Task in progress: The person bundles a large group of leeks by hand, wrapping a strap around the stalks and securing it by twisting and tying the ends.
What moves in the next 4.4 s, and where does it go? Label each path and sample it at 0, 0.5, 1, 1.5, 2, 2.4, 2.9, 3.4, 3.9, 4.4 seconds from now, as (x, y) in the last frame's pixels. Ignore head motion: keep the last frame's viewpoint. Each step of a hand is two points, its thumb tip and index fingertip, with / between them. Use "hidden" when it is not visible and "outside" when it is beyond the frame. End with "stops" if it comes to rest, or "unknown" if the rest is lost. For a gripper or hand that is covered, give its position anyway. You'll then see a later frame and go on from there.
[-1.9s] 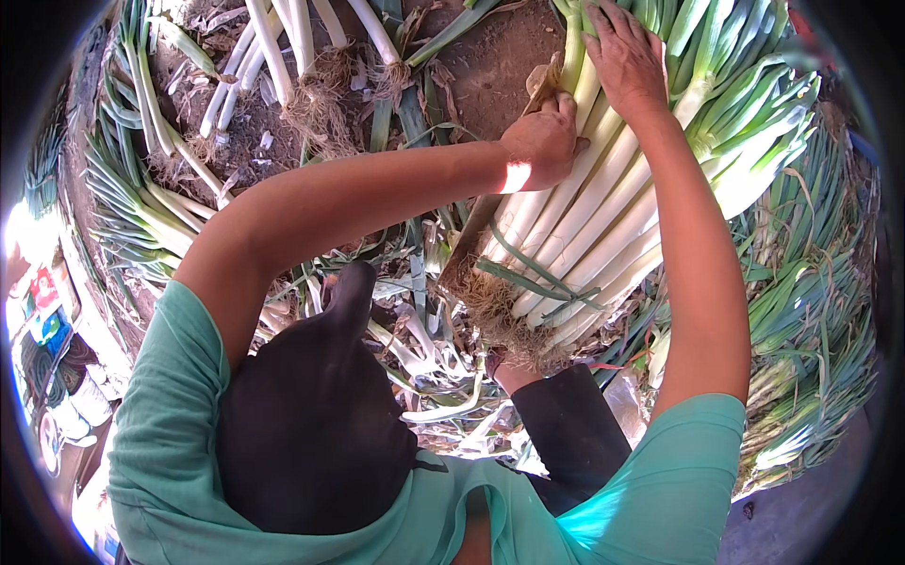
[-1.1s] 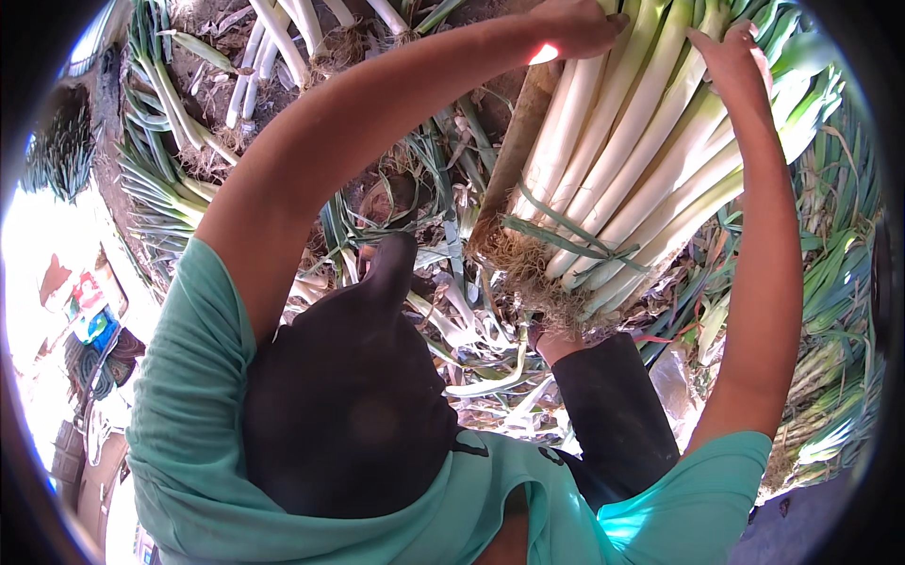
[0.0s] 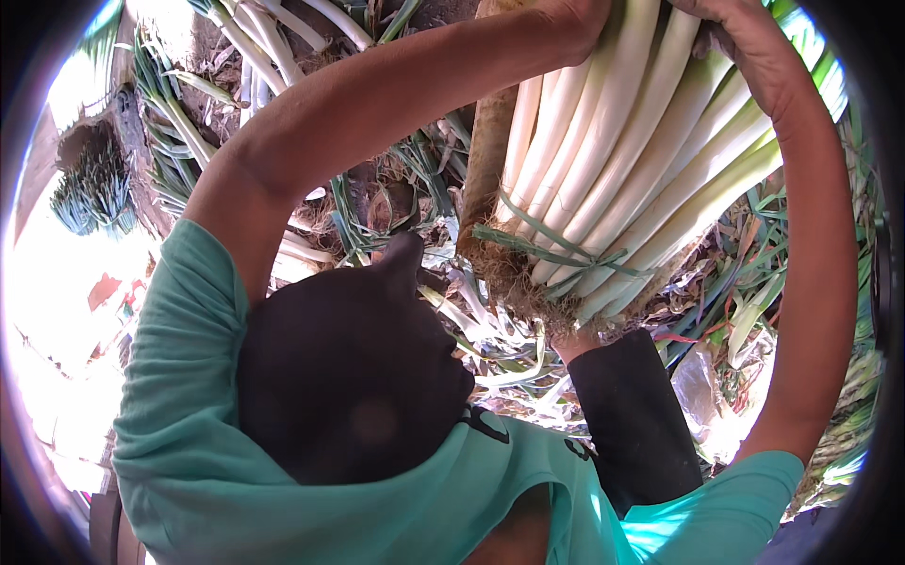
large bundle of leeks: (658, 92) (676, 90) (672, 72) (651, 48) (654, 28) (665, 31) (676, 29) (732, 44) (707, 30) (714, 21)
left hand: outside outside outside outside outside outside outside (778, 46)/(793, 30) unknown
right hand: outside (780, 175)/(763, 180) (788, 146)/(759, 126) (774, 58)/(747, 37) (754, 43)/(739, 47) (807, 79)/(781, 88) (763, 6)/(753, 13) (807, 106)/(789, 100) (774, 65)/(742, 40) (735, 7)/(732, 20)

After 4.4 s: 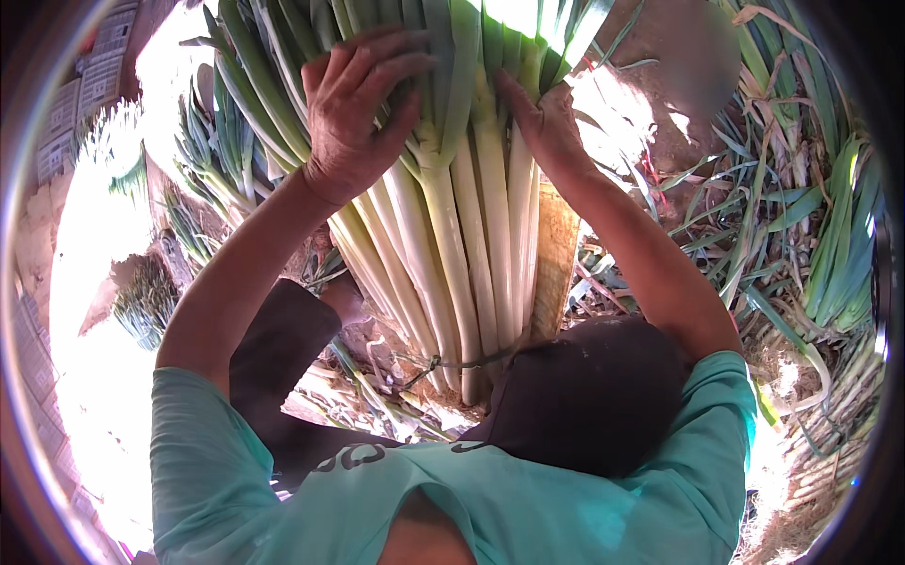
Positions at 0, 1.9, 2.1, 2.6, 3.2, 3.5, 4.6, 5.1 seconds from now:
large bundle of leeks: (445, 148) (428, 143) (424, 142) (418, 142) (437, 148) (419, 139) (409, 110) (391, 128)
left hand: (427, 83)/(444, 42) outside/(562, 2) outside outside (308, 142)/(347, 136) (286, 116)/(319, 105) (346, 112)/(344, 95) (349, 144)/(351, 142)
right hand: (499, 81)/(538, 76) (500, 30)/(507, 35) (492, 26)/(489, 26) (423, 43)/(437, 32) (432, 26)/(455, 26) (444, 18)/(466, 22) (585, 7)/(591, 8) (558, 8)/(561, 10)

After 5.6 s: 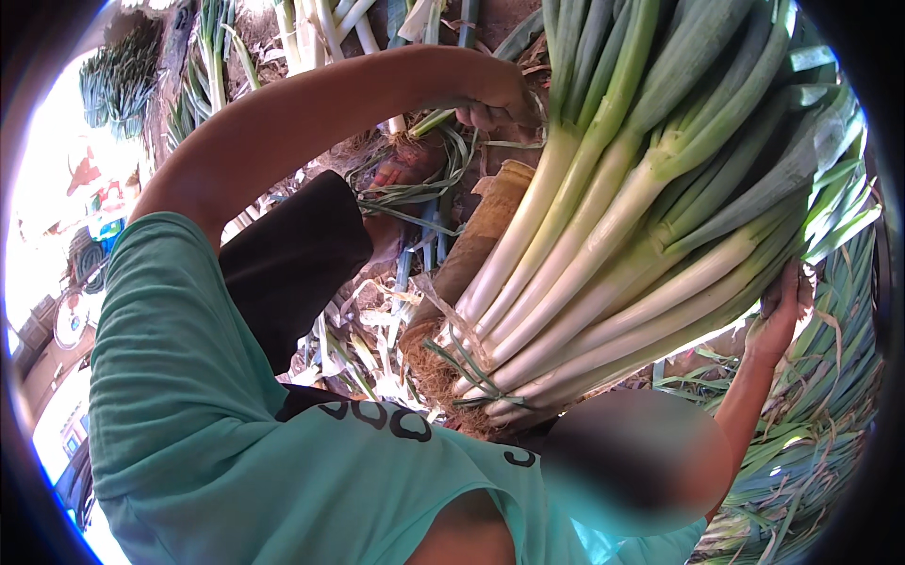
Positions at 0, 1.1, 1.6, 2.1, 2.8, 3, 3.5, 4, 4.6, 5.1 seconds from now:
large bundle of leeks: (658, 198) (652, 219) (652, 219) (652, 219) (652, 219) (652, 219) (647, 193) (634, 181) (641, 189) (657, 207)
green tying strap: hidden hidden (784, 341) (793, 344) (805, 348) (763, 335) hidden hidden hidden hidden
left hand: (538, 120)/(527, 131) outside outside (478, 19)/(500, 18) outside (691, 89)/(650, 105) (737, 172)/(704, 169) (710, 161)/(690, 167) (696, 181)/(671, 190) (748, 254)/(712, 277)
right hand: (794, 270)/(792, 258) (784, 322)/(779, 318) (795, 345)/(794, 327) (810, 266)/(804, 271) (809, 331)/(795, 343) (820, 281)/(799, 293) (760, 187)/(748, 206) (719, 176)/(714, 188) (715, 197)/(707, 204) (746, 277)/(739, 271)

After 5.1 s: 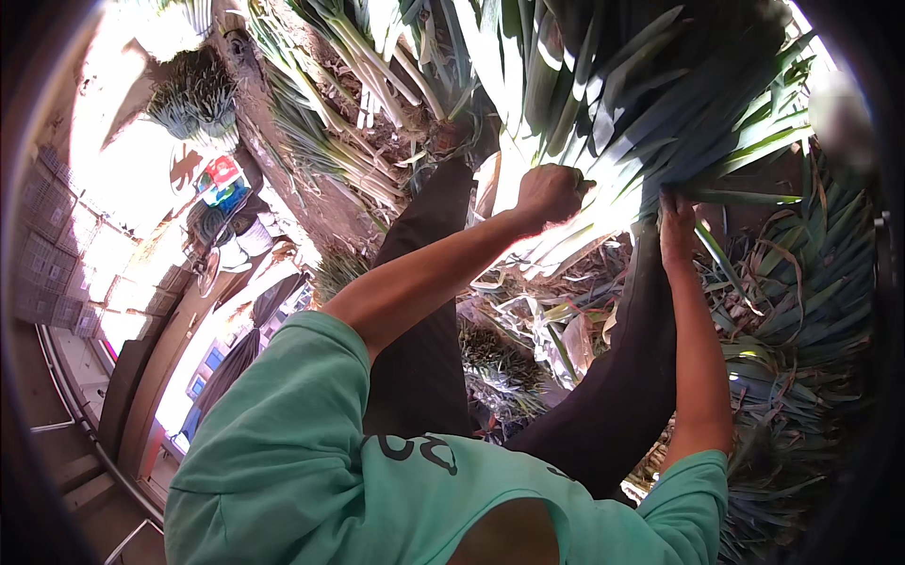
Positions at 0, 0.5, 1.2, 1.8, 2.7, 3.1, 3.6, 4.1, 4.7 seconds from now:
large bundle of leeks: (601, 141) (606, 150) (593, 126) (567, 127) (600, 126) (590, 127) (590, 132) (600, 132) (596, 145)
green tying strap: hidden hidden (516, 127) (471, 119) (587, 160) (580, 165) (584, 185) (500, 110) (551, 146)
left hand: (591, 186)/(569, 197) (588, 215)/(568, 220) (519, 142)/(504, 148) (449, 161)/(427, 152) (596, 162)/(583, 169) (572, 183)/(584, 179) (584, 197)/(591, 188) (582, 207)/(572, 214) (595, 243)/(604, 244)
right hand: (665, 193)/(668, 188) (673, 199)/(665, 195) (595, 183)/(605, 175) (586, 192)/(592, 185) (592, 171)/(597, 171) (587, 177)/(597, 176) (591, 164)/(600, 167) (511, 135)/(496, 123) (464, 94)/(481, 121)

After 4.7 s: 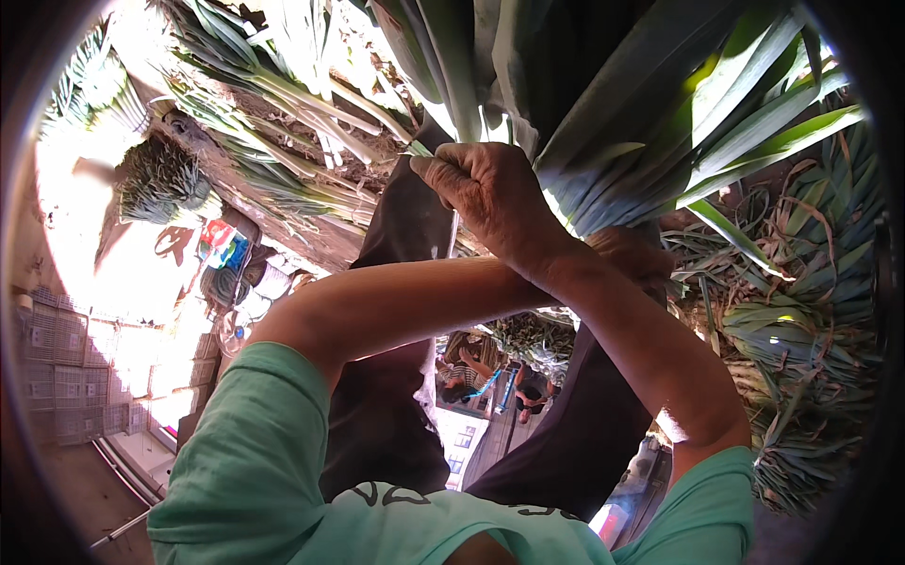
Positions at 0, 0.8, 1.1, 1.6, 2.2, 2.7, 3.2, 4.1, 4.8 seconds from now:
large bundle of leeks: (594, 148) (587, 116) (585, 127) (428, 94) (345, 38) (355, 35) (378, 41) (381, 60) (394, 91)
green tying strap: (544, 191) (516, 161) (523, 160) (392, 102) (345, 64) (354, 68) (374, 70) (383, 71) (395, 96)
left hand: (617, 285)/(626, 279) (560, 207)/(571, 197) (587, 249)/(597, 244) (429, 190)/(440, 187) (348, 68)/(354, 74) (361, 50)/(363, 52) (380, 49)/(391, 52) (384, 71)/(396, 69) (418, 169)/(424, 146)
right hand: (416, 167)/(449, 189) (529, 177)/(533, 191) (555, 174)/(568, 198) (389, 71)/(398, 94) (336, 65)/(344, 73) (344, 108)/(349, 94) (371, 60)/(359, 57) (380, 56)/(370, 57) (356, 86)/(367, 103)

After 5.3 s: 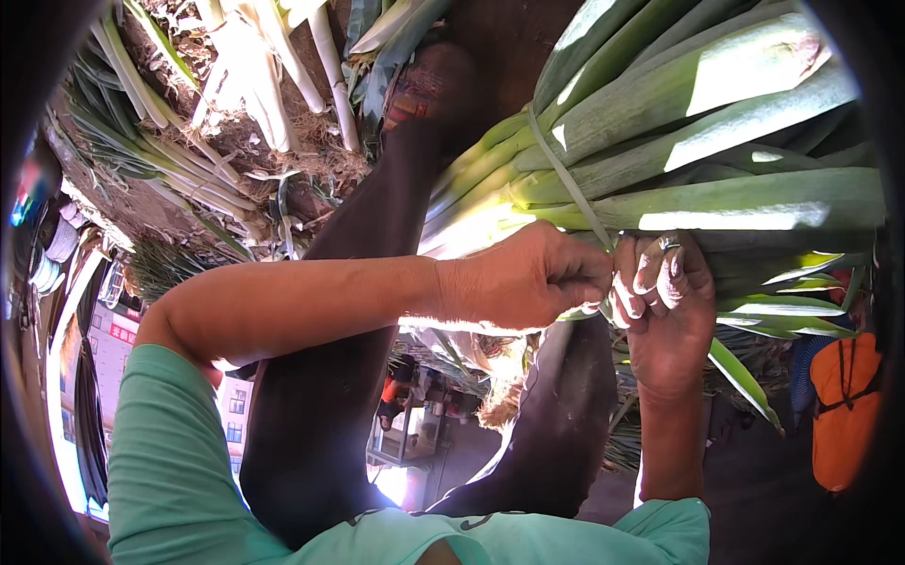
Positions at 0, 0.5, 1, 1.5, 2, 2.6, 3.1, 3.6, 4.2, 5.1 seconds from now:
large bundle of leeks: (608, 198) (561, 144) (565, 101) (574, 96) (598, 142) (576, 135) (564, 129) (552, 113) (569, 128) (600, 129)
green tying strap: (594, 226) (547, 163) (594, 139) (613, 135) (575, 177) (526, 101) (531, 95) (461, 54) (548, 130) (594, 110)
left hand: (591, 302)/(602, 298) (576, 243)/(581, 253) (602, 137)/(591, 154) (602, 133)/(590, 147) (584, 137)/(600, 144) (559, 145)/(545, 135) (589, 191)/(591, 178) (618, 170)/(637, 155) (545, 207)/(553, 200) (583, 117)/(588, 119)
right hand: (679, 252)/(652, 284) (642, 233)/(617, 271) (556, 219)/(562, 245) (507, 225)/(534, 229) (431, 121)/(437, 120) (433, 87)/(446, 75) (466, 268)/(479, 271) (483, 120)/(481, 116) (609, 131)/(623, 160) (510, 158)/(517, 153)

